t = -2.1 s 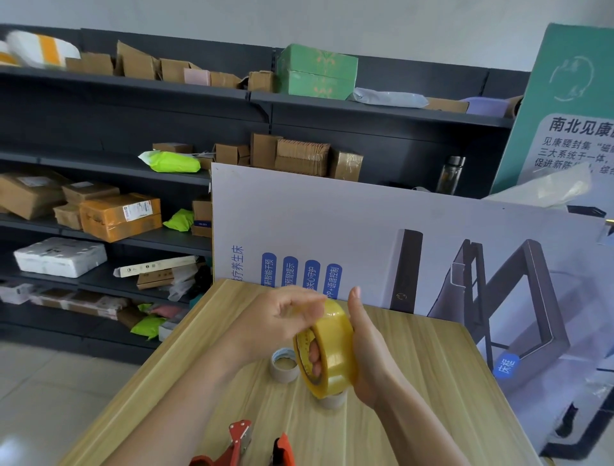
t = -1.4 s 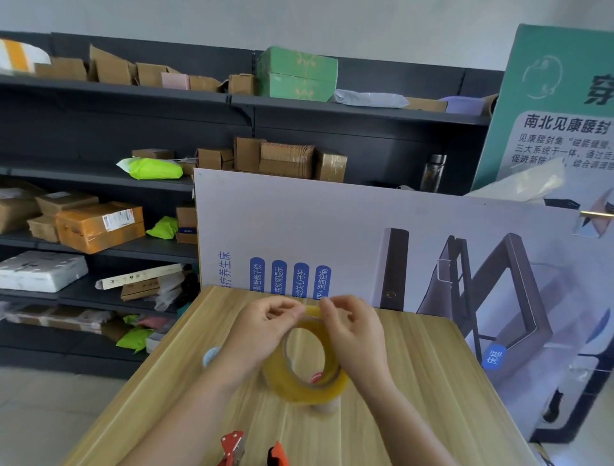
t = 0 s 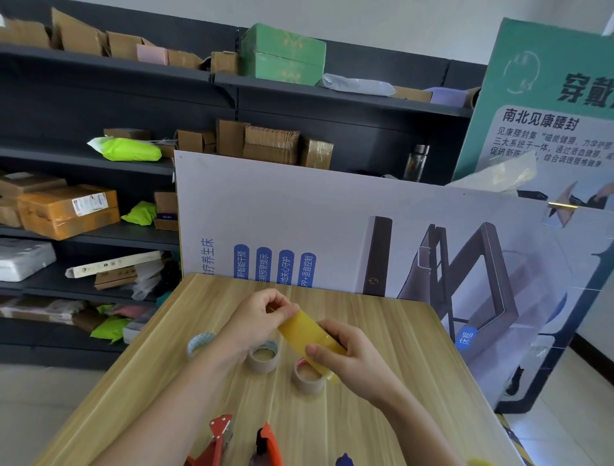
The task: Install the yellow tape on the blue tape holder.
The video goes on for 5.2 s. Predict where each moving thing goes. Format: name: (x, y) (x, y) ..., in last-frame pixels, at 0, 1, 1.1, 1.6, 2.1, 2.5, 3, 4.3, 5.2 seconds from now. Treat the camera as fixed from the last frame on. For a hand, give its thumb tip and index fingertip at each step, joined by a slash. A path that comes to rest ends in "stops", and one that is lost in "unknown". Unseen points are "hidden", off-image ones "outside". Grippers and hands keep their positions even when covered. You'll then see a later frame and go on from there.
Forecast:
yellow tape roll: (311, 340) (344, 403) (334, 406) (352, 442) outside outside outside (359, 425) (357, 401)
blue tape dispenser with orange hub: (344, 460) (344, 460) (344, 460) (344, 460) (344, 460) (344, 460) (344, 460) (371, 387) (368, 375)
left hand: (295, 303)/(292, 312) (320, 352)/(320, 361) (320, 352)/(319, 364) (325, 404)/(325, 417) outside outside outside (348, 355)/(361, 343) (345, 351)/(342, 357)
right hand: (304, 346)/(305, 345) (345, 375)/(342, 361) (346, 374)/(355, 363) (330, 465)/outside outside outside outside (370, 385)/(355, 396) (341, 391)/(350, 369)

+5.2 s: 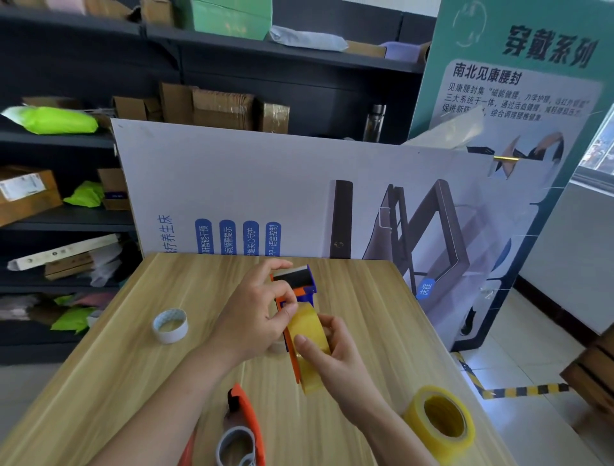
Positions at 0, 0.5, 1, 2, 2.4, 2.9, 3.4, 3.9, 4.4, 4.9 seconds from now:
yellow tape roll: (309, 346) (303, 358) (301, 357) (289, 367) (288, 352) (297, 345) (305, 362) (320, 374) (329, 364) (331, 341)
blue tape dispenser with orange hub: (295, 309) (290, 322) (285, 322) (278, 325) (280, 310) (291, 303) (295, 315) (302, 324) (308, 318) (308, 302)
left hand: (297, 304)/(294, 308) (285, 286)/(284, 293) (270, 285)/(269, 293) (263, 257)/(263, 262) (270, 217)/(269, 226) (284, 182)/(285, 192) (300, 166)/(300, 174) (264, 196)/(266, 199) (252, 279)/(255, 269) (292, 314)/(299, 314)
right hand: (293, 339)/(303, 320) (286, 335)/(293, 341) (284, 336)/(287, 342) (264, 366)/(269, 362) (261, 366)/(267, 348) (287, 348)/(275, 341) (293, 356)/(282, 355) (305, 360)/(298, 374) (326, 339)/(320, 369) (331, 296)/(323, 307)

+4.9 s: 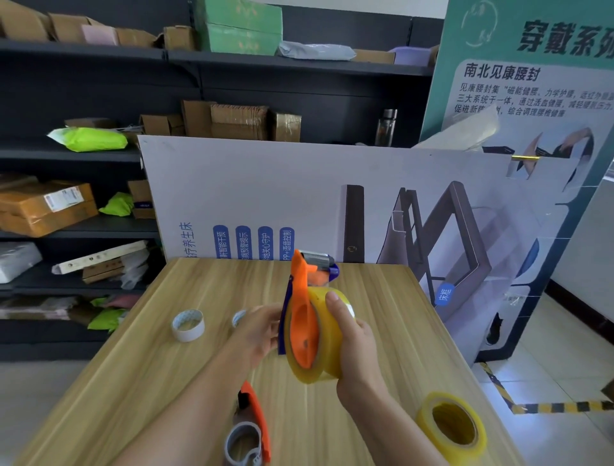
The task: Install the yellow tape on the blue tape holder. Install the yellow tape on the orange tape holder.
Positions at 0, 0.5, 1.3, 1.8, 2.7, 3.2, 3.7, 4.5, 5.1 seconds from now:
yellow tape roll: (321, 335) (331, 354) (340, 440) outside outside outside outside stops
yellow tape roll: (453, 426) (453, 426) (453, 426) (453, 426) (453, 426) (453, 426) (453, 426) (443, 409) (435, 332)
blue tape dispenser with orange hub: (303, 300) (308, 316) (324, 402) (341, 449) (340, 465) (341, 456) (344, 445) stops
left hand: (293, 312)/(300, 313) (290, 322)/(306, 332) outside outside outside outside (399, 426)/(402, 416) (429, 396)/(426, 390) (450, 318)/(450, 323)
right hand: (320, 293)/(320, 305) (333, 312)/(327, 324) (337, 399)/(337, 425) (355, 433)/(360, 465) (349, 457)/outside (361, 457)/(380, 454) (444, 440)/(456, 427) (472, 416)/(478, 415) (454, 325)/(456, 314)

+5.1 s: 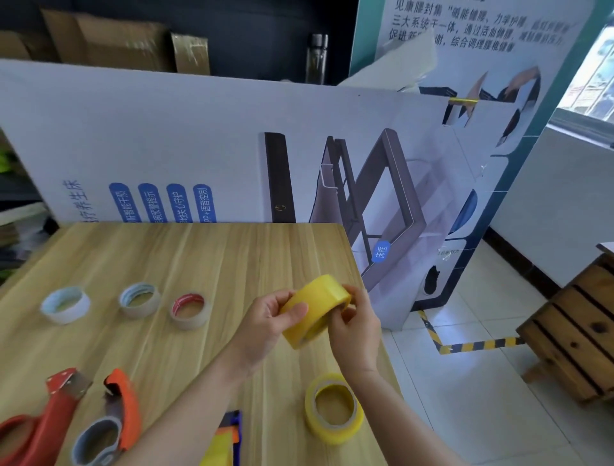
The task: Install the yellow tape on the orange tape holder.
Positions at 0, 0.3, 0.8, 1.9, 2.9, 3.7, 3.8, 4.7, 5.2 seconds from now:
yellow tape roll: (316, 310) (300, 297) (274, 274) (238, 261) (227, 274) (224, 296) (222, 300) (209, 333) (111, 347)
left hand: (309, 303)/(316, 306) (300, 296)/(305, 272) (260, 268)/(272, 256) (205, 223)/(220, 223) (203, 238)/(214, 211) (176, 226)/(183, 248) (182, 231)/(187, 253) (127, 266)/(141, 276) (12, 317)/(33, 328)
right hand: (333, 303)/(335, 291) (323, 293)/(312, 253) (280, 263)/(285, 241) (231, 227)/(220, 251) (224, 252)/(199, 270) (207, 265)/(185, 277) (209, 268)/(187, 281) (178, 323)/(167, 338) (49, 343)/(64, 356)

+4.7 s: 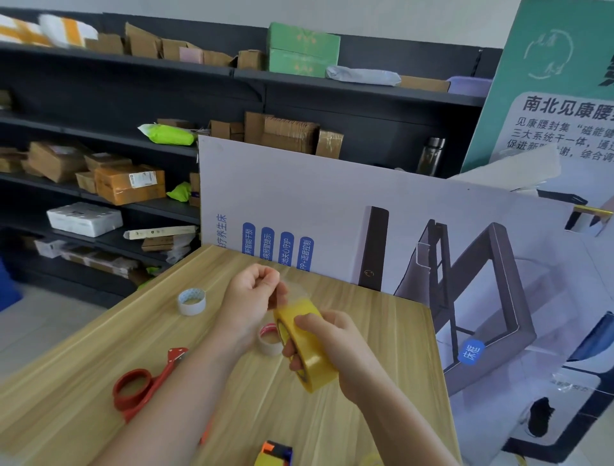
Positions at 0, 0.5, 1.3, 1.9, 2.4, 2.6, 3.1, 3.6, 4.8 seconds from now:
yellow tape roll: (306, 344) (225, 328) (176, 378) (157, 436) (146, 442) (175, 419) (191, 409) (195, 406) (183, 348)
orange tape dispenser with grey hub: (206, 430) (206, 430) (206, 430) (206, 411) (223, 407) (213, 395) (214, 387) (214, 387) (198, 337)
left hand: (272, 273)/(280, 282) (195, 287)/(206, 297) (174, 361)/(187, 347) (166, 408)/(192, 401) (166, 414)/(192, 413) (181, 394)/(202, 386) (190, 387)/(211, 378) (199, 381)/(215, 375) (184, 316)/(206, 341)
right hand: (298, 320)/(286, 329) (211, 309)/(213, 323) (213, 359)/(213, 359) (206, 408)/(214, 410) (253, 403)/(252, 406) (228, 373)/(229, 384) (202, 396)/(212, 387) (215, 386)/(208, 393) (160, 348)/(175, 359)

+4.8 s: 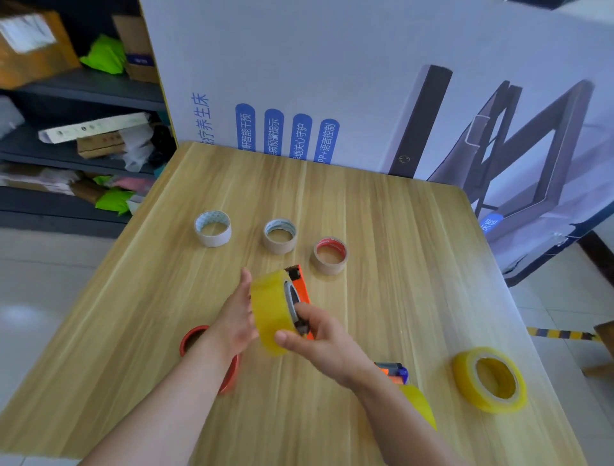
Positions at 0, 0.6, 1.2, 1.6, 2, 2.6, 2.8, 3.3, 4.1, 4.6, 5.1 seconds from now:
yellow tape roll: (274, 311) (272, 284) (277, 263) (258, 252) (259, 249) (260, 257) (265, 268) (268, 271) (261, 274) (258, 286) (260, 273)
orange tape dispenser with grey hub: (297, 299) (262, 227) (259, 191) (234, 173) (234, 161) (234, 179) (233, 205) (237, 211) (222, 247) (206, 242) (222, 217)
left hand: (246, 266)/(282, 288) (240, 213)/(251, 192) (240, 183)/(221, 119) (222, 167)/(241, 164) (227, 184)/(239, 182) (235, 158)/(228, 174) (251, 184)/(240, 194) (225, 189)/(250, 206) (241, 181)/(233, 192) (239, 161)/(232, 176) (210, 136)/(204, 153)
right hand: (270, 335)/(280, 332) (273, 294)/(275, 297) (276, 238)/(268, 251) (256, 250)/(255, 256) (258, 231)/(245, 255) (248, 252)/(241, 241) (255, 253)/(248, 256) (252, 237)/(249, 244) (253, 248)/(247, 254) (238, 281)/(239, 268) (241, 272)/(253, 260)

